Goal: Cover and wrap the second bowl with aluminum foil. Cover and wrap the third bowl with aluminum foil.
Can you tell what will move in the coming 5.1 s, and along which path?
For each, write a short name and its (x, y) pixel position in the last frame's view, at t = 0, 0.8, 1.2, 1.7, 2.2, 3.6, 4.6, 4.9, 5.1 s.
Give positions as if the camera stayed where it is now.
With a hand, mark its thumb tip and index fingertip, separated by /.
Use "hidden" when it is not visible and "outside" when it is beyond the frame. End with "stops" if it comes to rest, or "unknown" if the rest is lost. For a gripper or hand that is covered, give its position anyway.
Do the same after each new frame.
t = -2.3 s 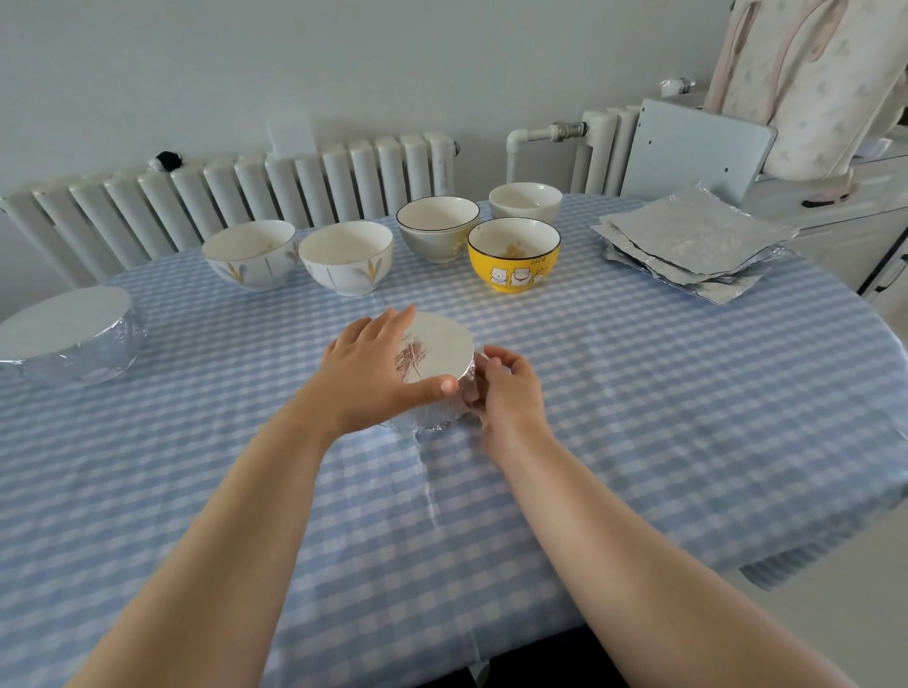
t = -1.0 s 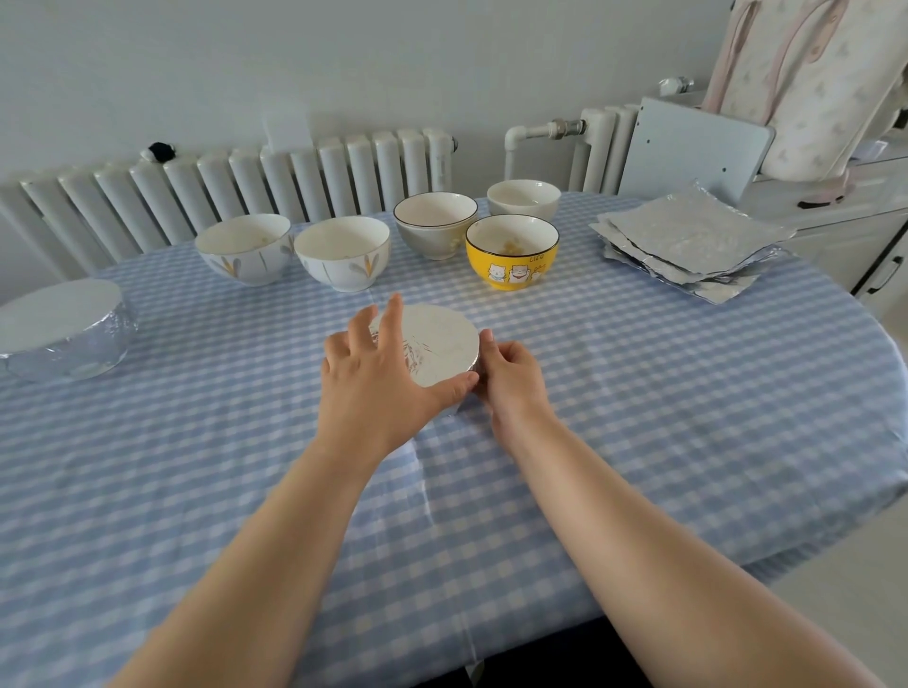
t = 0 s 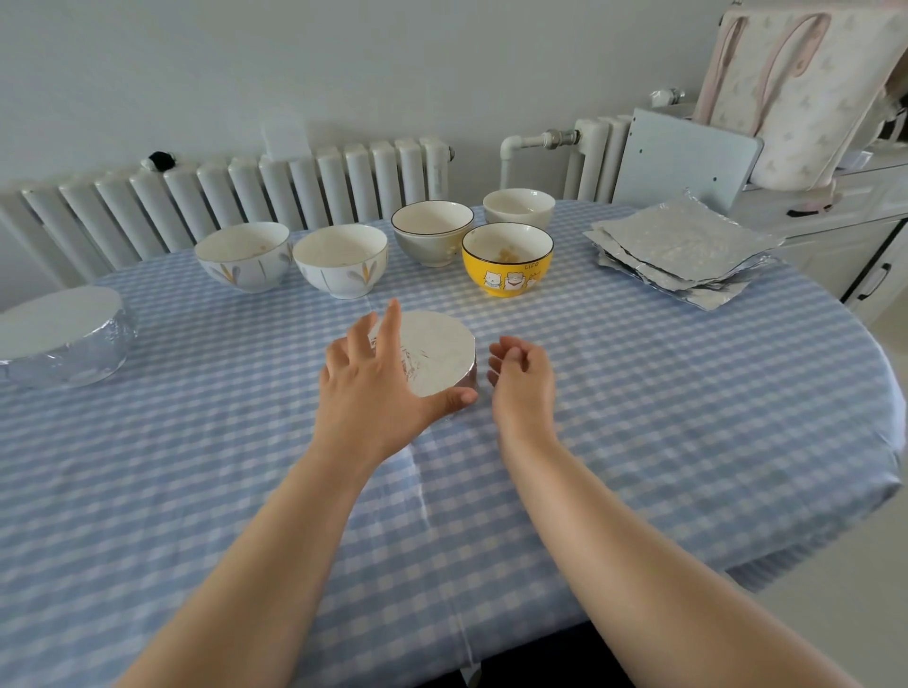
foil-wrapped bowl: (423, 366) (424, 366) (421, 370) (421, 368) (360, 350) (198, 324) stops
white bowl with wheat pattern: (340, 261) (340, 261) (340, 261) (340, 261) (340, 261) (337, 262) (424, 356) (437, 351) (436, 350)
left hand: (479, 391)/(388, 299) (464, 414)/(388, 298) (450, 416)/(377, 306) (363, 341)/(344, 332) (249, 313)/(294, 328) (242, 322)/(225, 296) (354, 333)/(370, 322) (366, 330)/(388, 312) (366, 331)/(388, 310)
right hand: (515, 352)/(497, 342) (480, 387)/(482, 365) (456, 344)/(445, 374) (454, 335)/(454, 356) (403, 336)/(397, 350) (336, 266)/(354, 276) (515, 319)/(520, 339) (643, 295)/(645, 285) (658, 289)/(679, 278)

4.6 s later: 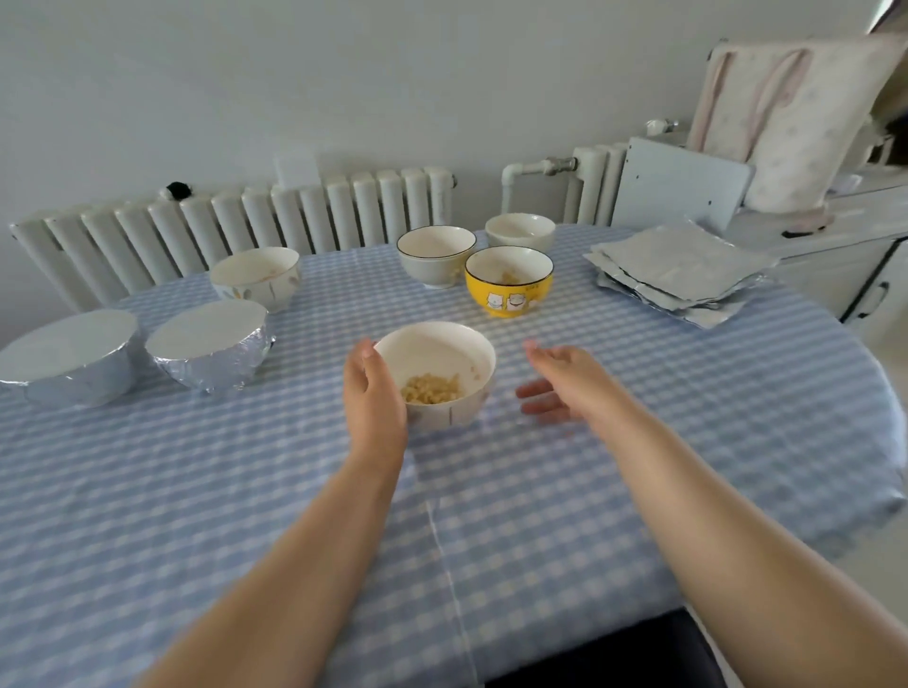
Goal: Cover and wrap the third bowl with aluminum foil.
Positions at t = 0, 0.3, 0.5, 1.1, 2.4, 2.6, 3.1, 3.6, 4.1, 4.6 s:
aluminum foil sheet: (682, 260) (682, 260) (682, 260) (691, 258) (669, 272) (663, 266) (450, 332) (431, 356) (439, 356) (450, 367)
left hand: (367, 350)/(383, 339) (378, 347)/(400, 330) (379, 348)/(400, 328) (375, 350)/(392, 333) (370, 348)/(385, 336) (366, 349)/(382, 334) (395, 330)/(402, 337) (394, 370)/(379, 349) (444, 344)/(431, 311) (452, 355)/(429, 315)
right hand: (523, 338)/(528, 357) (648, 316)/(650, 306) (663, 310)/(684, 300) (642, 307)/(681, 307) (660, 296)/(667, 315) (662, 259)/(644, 275) (418, 411)/(410, 401) (435, 383)/(426, 315) (447, 364)/(433, 331) (463, 356)/(467, 316)

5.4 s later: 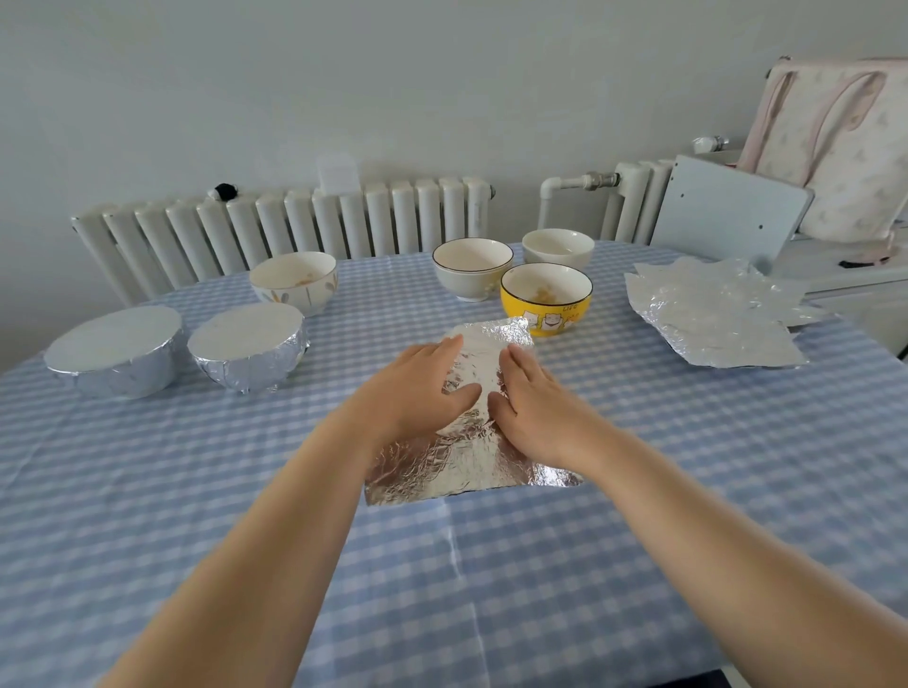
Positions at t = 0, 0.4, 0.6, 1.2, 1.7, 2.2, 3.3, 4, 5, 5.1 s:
left hand: (479, 384)/(460, 332) (474, 375)/(462, 337) (472, 378)/(462, 338) (469, 380)/(471, 331) (506, 436)/(473, 349) (506, 450)/(477, 361) (482, 371)/(450, 343) (490, 384)/(471, 340) (496, 392)/(471, 343) (493, 392)/(470, 343)
right hand: (490, 392)/(503, 348) (485, 382)/(489, 342) (488, 371)/(486, 335) (445, 365)/(452, 328) (481, 334)/(467, 340) (507, 329)/(500, 316) (489, 471)/(488, 358) (513, 375)/(512, 329) (521, 359)/(514, 359) (523, 358)/(514, 363)

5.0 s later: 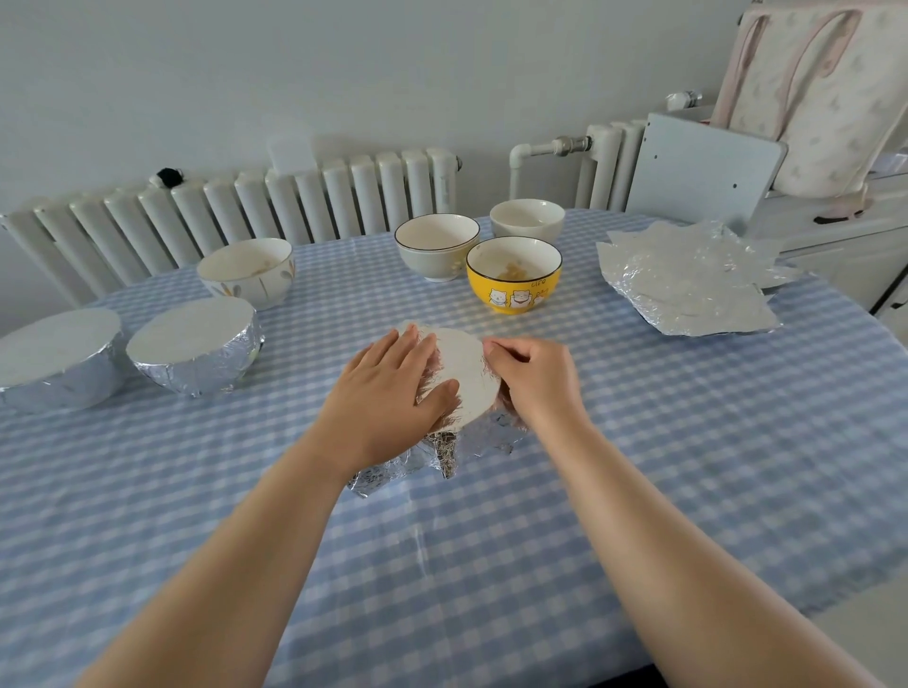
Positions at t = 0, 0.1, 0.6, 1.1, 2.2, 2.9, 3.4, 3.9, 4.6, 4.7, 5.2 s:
aluminum foil sheet: (440, 390) (441, 390) (435, 399) (426, 403) (421, 403) (422, 408) (421, 408) (434, 406) stops
left hand: (458, 380)/(433, 328) (453, 381)/(432, 327) (449, 395)/(435, 328) (485, 383)/(460, 335) (450, 370)/(453, 330) (449, 370)/(454, 331) (453, 370)/(456, 331) (453, 349)/(422, 307) (449, 362)/(405, 315) (446, 362)/(412, 320) (449, 368)/(418, 328)
right hand: (487, 342)/(480, 342) (489, 340)/(479, 347) (490, 355)/(495, 400) (516, 371)/(496, 376) (489, 376)/(478, 412) (491, 399)/(478, 393) (515, 376)/(510, 388) (474, 365)/(492, 363) (489, 353)/(492, 390) (492, 355)/(493, 394) (505, 361)/(511, 405)

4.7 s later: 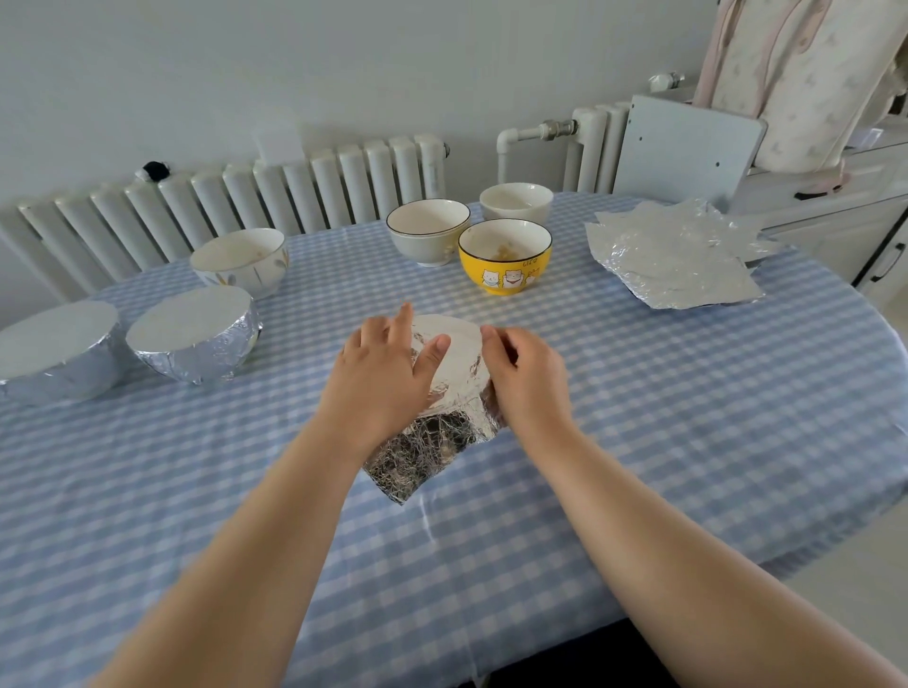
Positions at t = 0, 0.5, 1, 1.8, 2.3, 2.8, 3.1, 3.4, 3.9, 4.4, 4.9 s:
aluminum foil sheet: (434, 383) (439, 380) (440, 380) (439, 378) (431, 372) (431, 367) stops
left hand: (443, 337)/(409, 300) (447, 342)/(415, 307) (480, 398)/(431, 311) (486, 395)/(432, 310) (491, 374)/(411, 316) (494, 360)/(400, 314) (493, 360)/(402, 317) (493, 360)/(402, 316) (489, 355)/(404, 315) (483, 350)/(413, 313) (444, 353)/(394, 312)
right hand: (487, 330)/(489, 367) (500, 336)/(507, 377) (494, 345)/(495, 334) (513, 365)/(494, 358) (496, 325)/(482, 373) (488, 333)/(472, 365) (487, 349)/(476, 344) (487, 357)/(478, 342) (485, 361)/(478, 348) (501, 331)/(490, 340) (478, 329)/(482, 342)

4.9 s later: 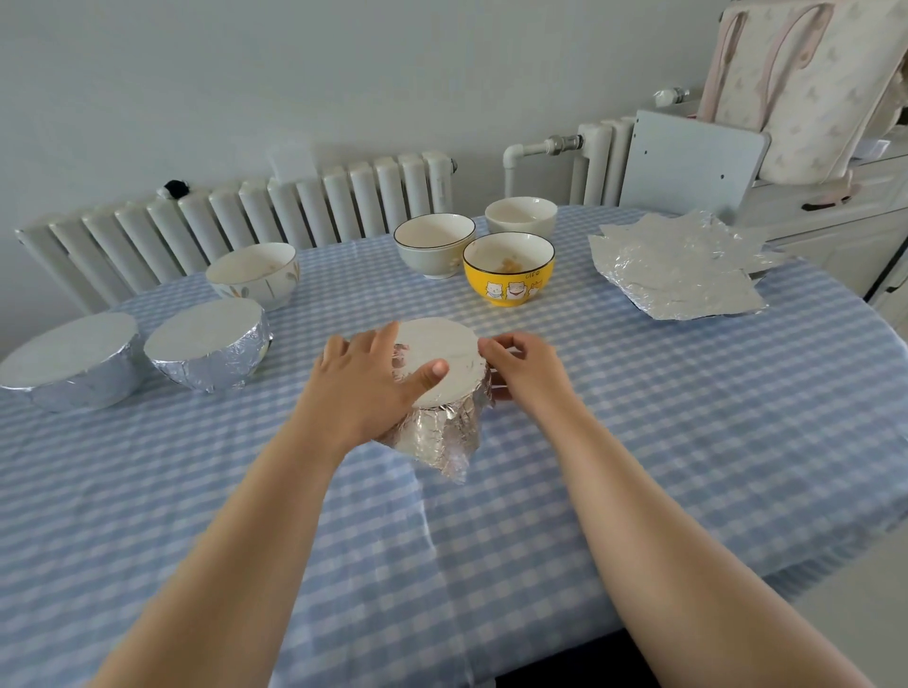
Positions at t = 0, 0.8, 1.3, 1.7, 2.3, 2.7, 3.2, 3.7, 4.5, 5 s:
left hand: (443, 364)/(397, 324) (448, 412)/(398, 327) (452, 413)/(391, 326) (454, 414)/(388, 324) (458, 409)/(391, 323) (471, 396)/(382, 332) (455, 394)/(410, 315) (453, 404)/(410, 322) stops
right hand: (479, 341)/(483, 353) (477, 350)/(476, 360) (491, 351)/(486, 376) (487, 359)/(486, 368) (509, 356)/(504, 344) (464, 353)/(462, 345) (458, 348)/(455, 344) (471, 340)/(471, 367) (479, 355)/(477, 379) (475, 360)/(474, 358)

